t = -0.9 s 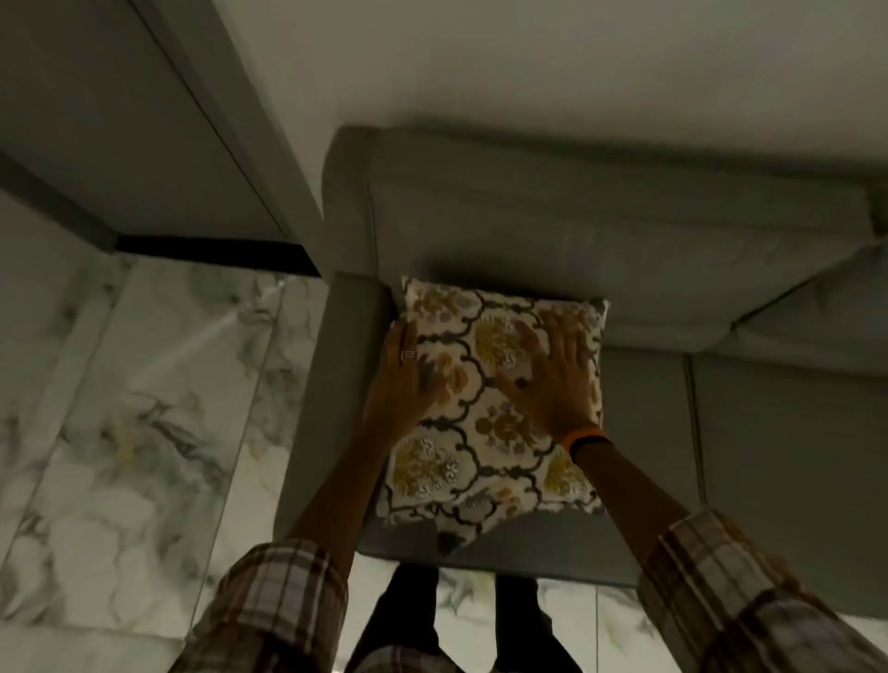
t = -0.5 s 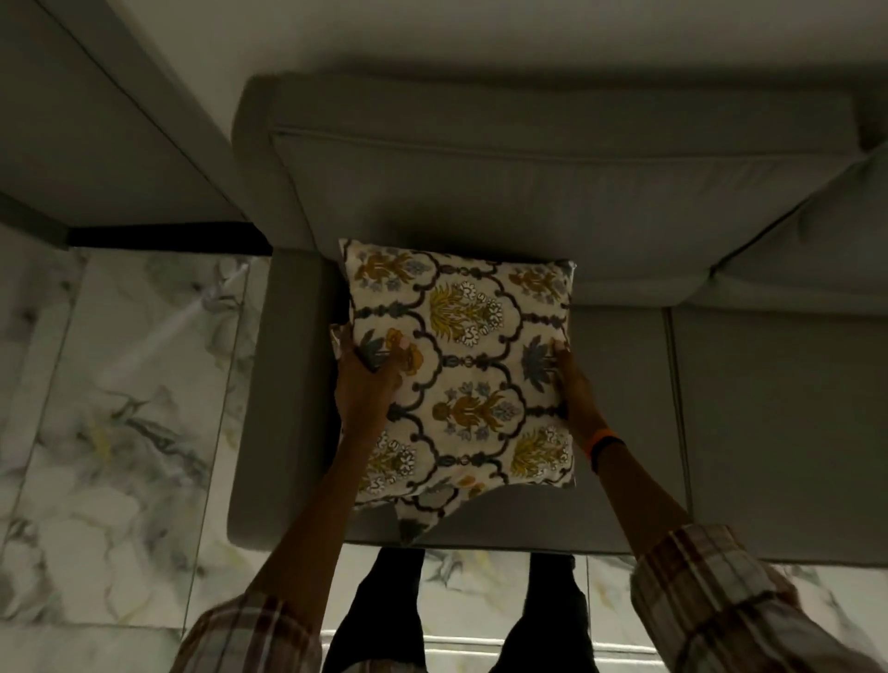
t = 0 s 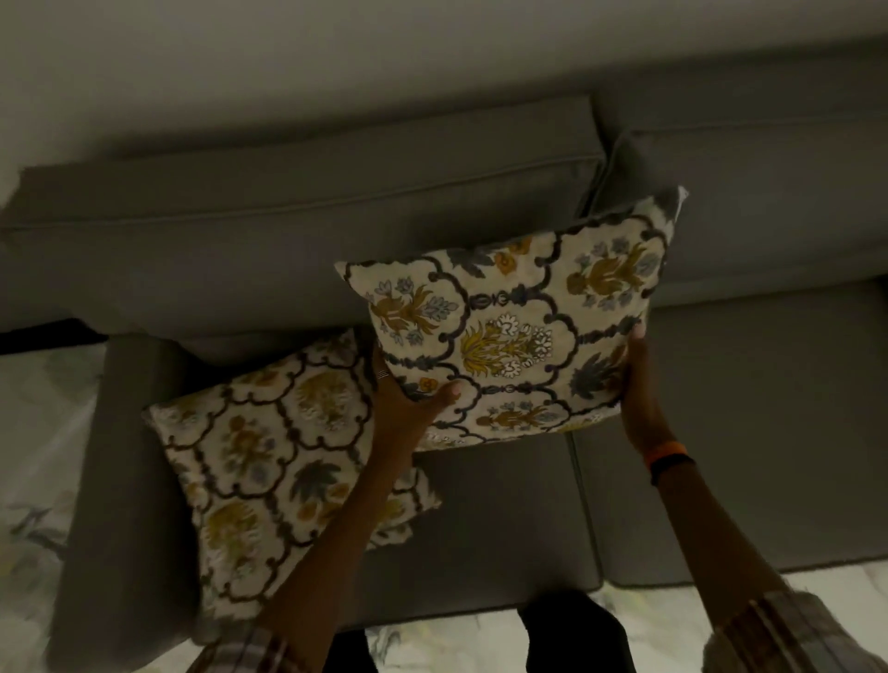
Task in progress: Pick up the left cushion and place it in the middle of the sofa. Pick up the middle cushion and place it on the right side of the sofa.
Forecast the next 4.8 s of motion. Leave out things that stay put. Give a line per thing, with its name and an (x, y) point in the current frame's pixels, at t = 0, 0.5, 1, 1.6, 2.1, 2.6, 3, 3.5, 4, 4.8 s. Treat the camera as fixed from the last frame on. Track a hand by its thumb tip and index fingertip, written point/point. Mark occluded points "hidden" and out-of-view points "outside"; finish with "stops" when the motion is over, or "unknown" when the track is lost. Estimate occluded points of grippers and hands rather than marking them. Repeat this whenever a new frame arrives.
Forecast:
floral patterned cushion: (511, 333) (555, 323) (531, 334) stops
floral patterned cushion: (277, 465) (277, 465) (277, 465) (303, 467) (386, 434) (654, 394) (799, 311) (827, 296) (846, 319) (846, 319)
floral patterned cushion: hidden hidden hidden hidden (258, 496) (258, 496) hidden hidden hidden (311, 482)
left hand: (467, 389)/(396, 343) (531, 350)/(478, 330) (446, 406)/(397, 373) (216, 452)/(167, 467) (316, 485)/(256, 482) (705, 445)/(648, 403) (887, 330)/(829, 284) outside/(853, 276) (786, 393)/(760, 348) (286, 463)/(246, 439)
right hand: (635, 331)/(614, 311) (644, 321)/(644, 307) (482, 421)/(501, 397) (325, 410)/(339, 399) (431, 456)/(456, 391) (877, 373)/(824, 354) outside outside (850, 372)/(863, 374) (341, 460)/(374, 425)

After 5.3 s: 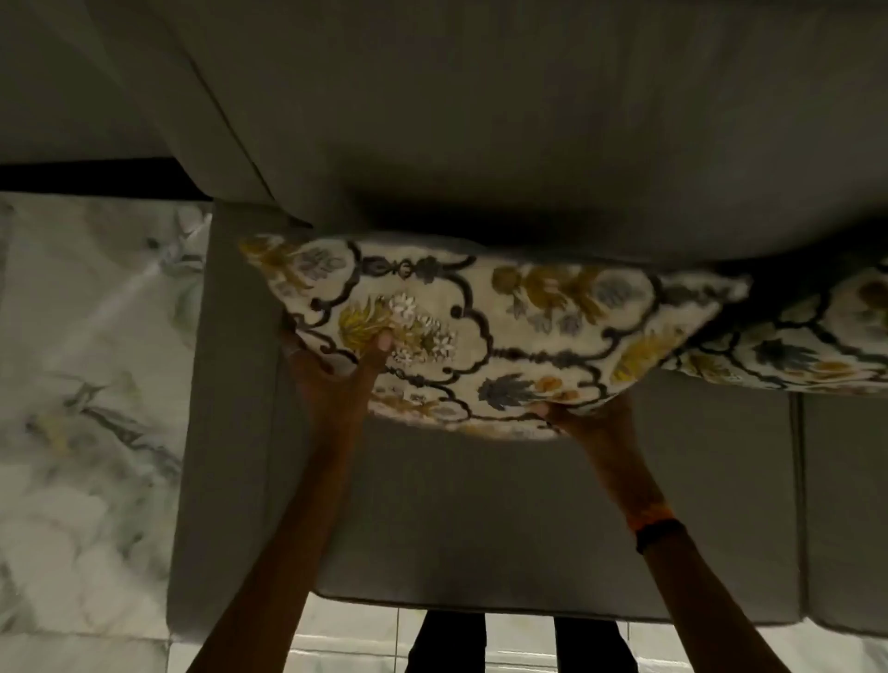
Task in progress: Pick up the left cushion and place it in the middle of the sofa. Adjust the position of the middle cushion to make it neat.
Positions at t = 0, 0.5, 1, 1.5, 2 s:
floral patterned cushion: (812, 340) (812, 340) (812, 340) outside outside
floral patterned cushion: (479, 336) (439, 298) (397, 306) stops
left hand: (384, 332)/(304, 310) (388, 320)/(346, 273) (516, 419)/(451, 393) (878, 382)/(775, 335) outside/(796, 333)
right hand: (542, 416)/(569, 355) (524, 356)/(552, 312) (583, 412)/(632, 348) outside outside

